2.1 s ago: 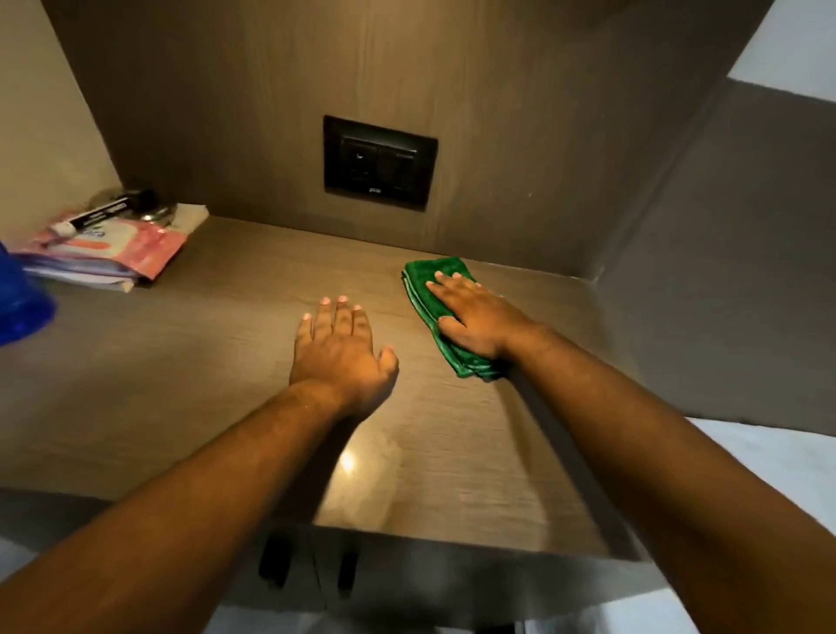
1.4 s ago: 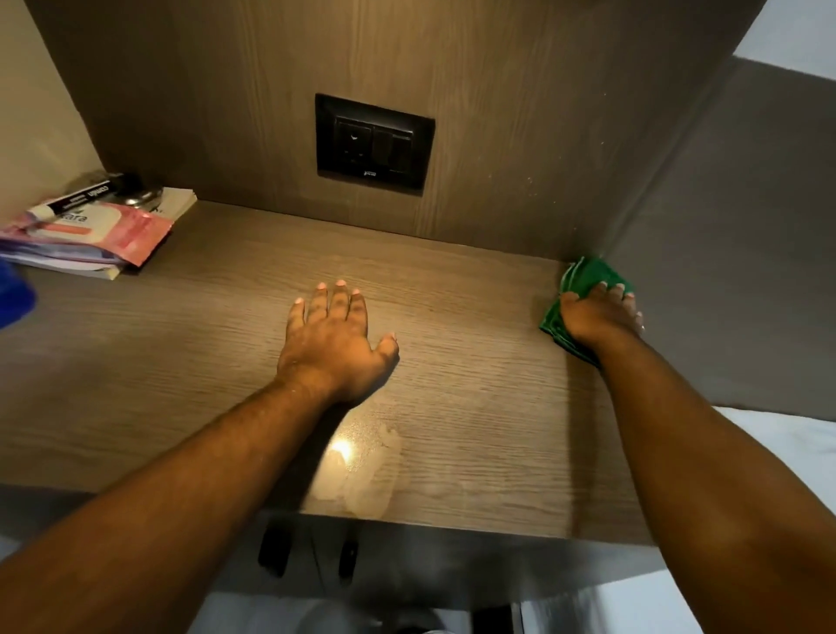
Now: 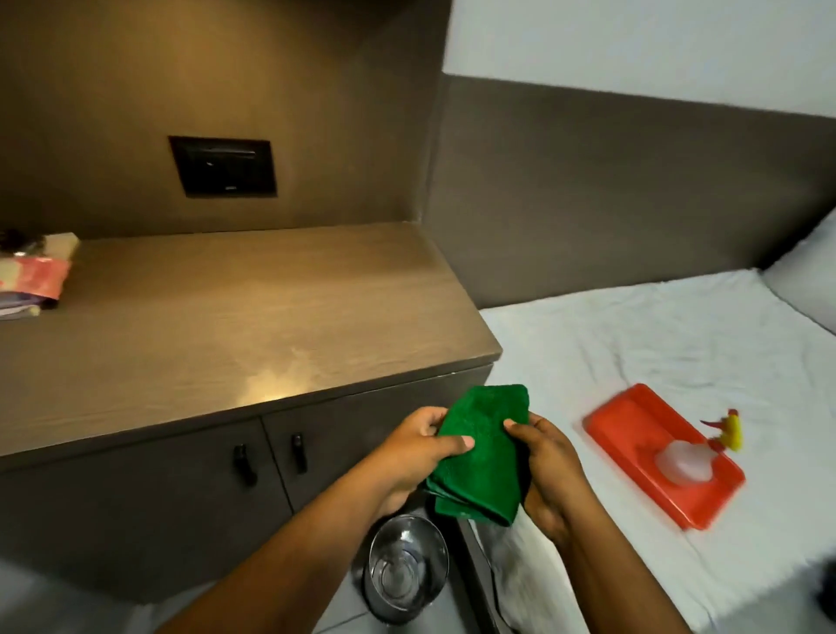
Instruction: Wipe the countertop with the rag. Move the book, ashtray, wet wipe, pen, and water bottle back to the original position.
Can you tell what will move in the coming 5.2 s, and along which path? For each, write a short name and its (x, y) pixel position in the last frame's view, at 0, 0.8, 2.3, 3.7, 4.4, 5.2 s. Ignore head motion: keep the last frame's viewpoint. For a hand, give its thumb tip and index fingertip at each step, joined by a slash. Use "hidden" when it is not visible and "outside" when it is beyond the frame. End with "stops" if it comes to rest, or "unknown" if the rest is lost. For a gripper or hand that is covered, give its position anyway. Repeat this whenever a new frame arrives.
green rag: (483, 451) (656, 414) hidden (532, 368) stops
blue water bottle: outside outside outside (296, 189) (354, 186) (351, 195)
pink wet wipes pack: (29, 278) (29, 278) (29, 278) (29, 278) (29, 278) outside
left hand: (470, 443)/(466, 424) (633, 407)/(641, 397) outside (288, 255)/(286, 236) (316, 237)/(310, 226) outside
right hand: (502, 427)/(493, 415) (665, 424)/(666, 413) (113, 337)/(150, 304) (249, 194)/(308, 177) (322, 182)/(385, 170) (23, 289)/(36, 290)

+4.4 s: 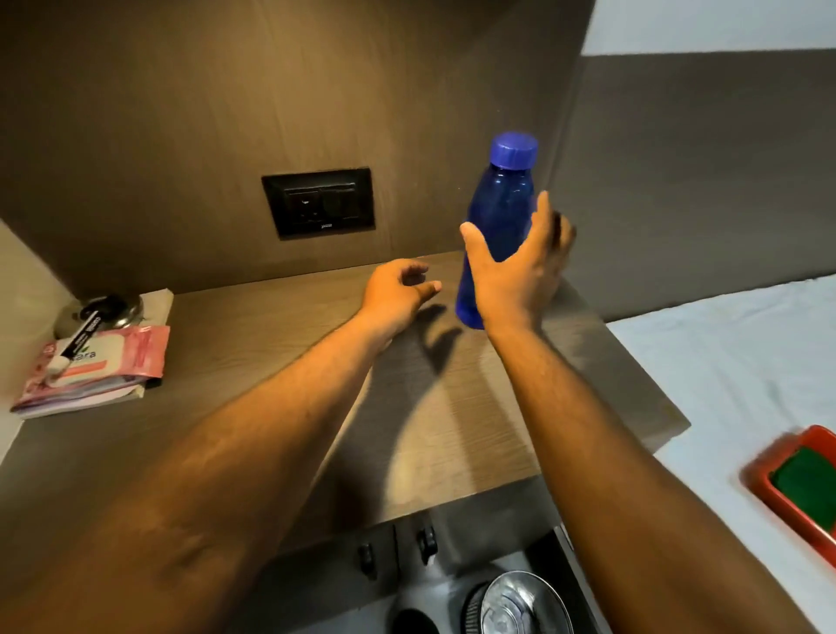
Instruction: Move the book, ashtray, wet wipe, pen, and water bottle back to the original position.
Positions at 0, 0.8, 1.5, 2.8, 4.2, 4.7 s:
pink wet wipes pack: (94, 362) (95, 360) (175, 382) (333, 335) stops
black marker pen: (74, 344) (74, 344) (74, 344) (44, 399) (479, 398) (423, 396)
left hand: (439, 286)/(427, 269) (54, 381)/(48, 362) (168, 408)/(117, 394) (70, 399)/(35, 417) (477, 426)/(480, 418) (246, 333)/(247, 346)
right hand: (463, 226)/(540, 200) (129, 370)/(141, 368) (229, 363)/(222, 376) (92, 405)/(117, 408) (470, 403)/(490, 407) (310, 319)/(319, 342)

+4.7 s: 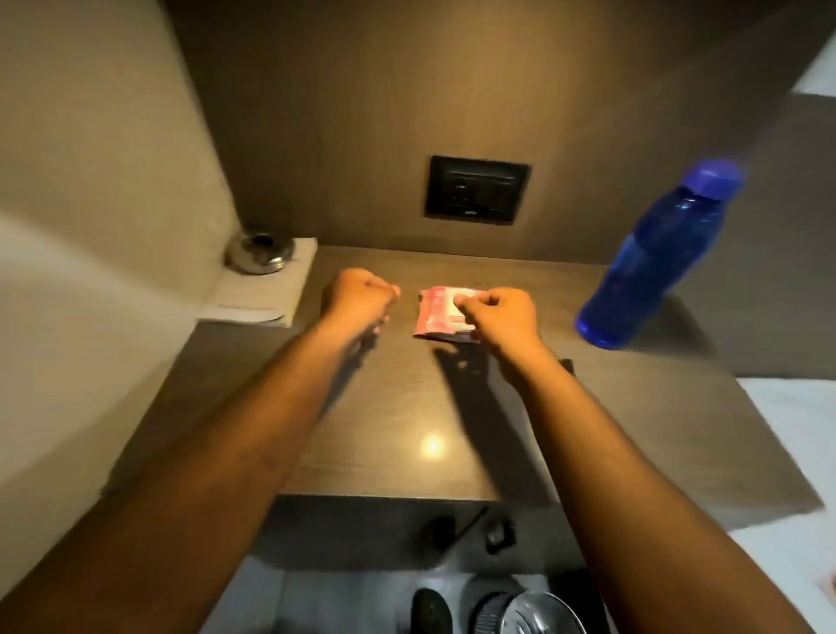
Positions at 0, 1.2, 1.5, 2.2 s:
round metal ashtray: (260, 251) (342, 293) stops
left hand: (394, 296)/(395, 308) (309, 280)/(314, 279) (238, 262)/(242, 267) (216, 331)/(205, 308)
right hand: (454, 297)/(459, 321) (371, 273)/(383, 275) (274, 266)/(287, 285) (305, 311)/(299, 317)

